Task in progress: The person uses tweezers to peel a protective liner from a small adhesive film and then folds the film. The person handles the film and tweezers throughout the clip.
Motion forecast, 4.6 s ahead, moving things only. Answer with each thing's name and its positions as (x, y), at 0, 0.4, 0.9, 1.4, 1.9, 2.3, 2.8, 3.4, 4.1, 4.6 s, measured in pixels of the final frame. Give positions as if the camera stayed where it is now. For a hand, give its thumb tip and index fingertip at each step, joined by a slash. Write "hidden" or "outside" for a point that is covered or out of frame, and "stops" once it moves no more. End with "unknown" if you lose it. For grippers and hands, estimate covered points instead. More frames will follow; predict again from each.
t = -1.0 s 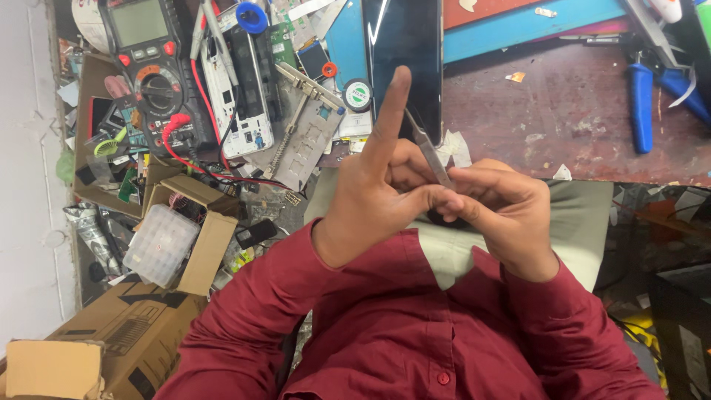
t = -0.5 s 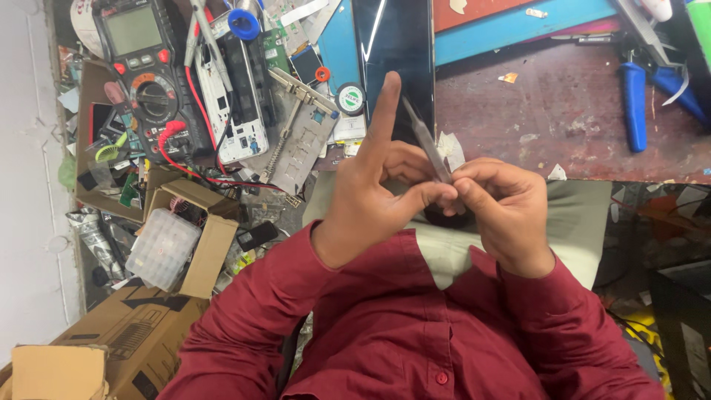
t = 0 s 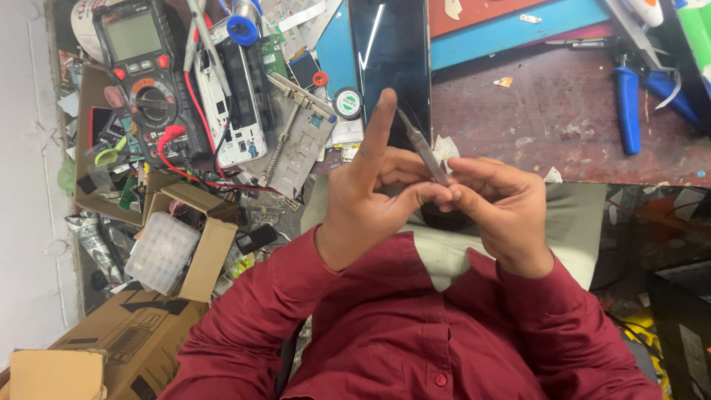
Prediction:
metal tweezers: (423, 149) (441, 152) (408, 168) (398, 162) (409, 164) (407, 160) (429, 170) (559, 111) (601, 107) (589, 109)
left hand: (440, 189)/(382, 97) (447, 201)/(407, 121) (436, 183)/(438, 155) (427, 174)/(427, 145) (435, 182)/(436, 143) (432, 180)/(433, 132) (451, 193)/(450, 151) (528, 140)/(546, 116) (524, 132)/(562, 106) (543, 127)/(558, 107)
right hand: (455, 190)/(452, 161) (456, 192)/(453, 184) (451, 177)/(456, 172) (454, 182)/(457, 173) (441, 195)/(449, 169) (451, 190)/(456, 181) (444, 189)/(450, 175) (555, 137)/(562, 132) (563, 129)/(569, 122) (556, 127)/(565, 122)

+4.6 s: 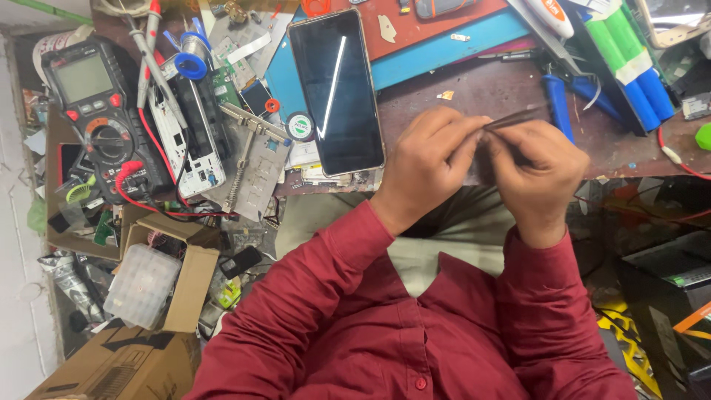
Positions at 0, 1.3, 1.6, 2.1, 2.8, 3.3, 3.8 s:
metal tweezers: (513, 118) (483, 89) (507, 106) (468, 108) (496, 91) (494, 84) (495, 83)
left hand: (474, 137)/(484, 119) (470, 161)/(466, 144) (463, 165)/(473, 149) (412, 145)/(449, 123) (436, 157)/(464, 136) (439, 151)/(467, 130) (466, 162)/(471, 134)
right hand: (490, 135)/(498, 130) (479, 172)/(515, 139) (473, 176)/(527, 130) (456, 182)/(503, 132) (466, 171)/(478, 146) (473, 169)/(488, 143) (477, 170)/(490, 148)

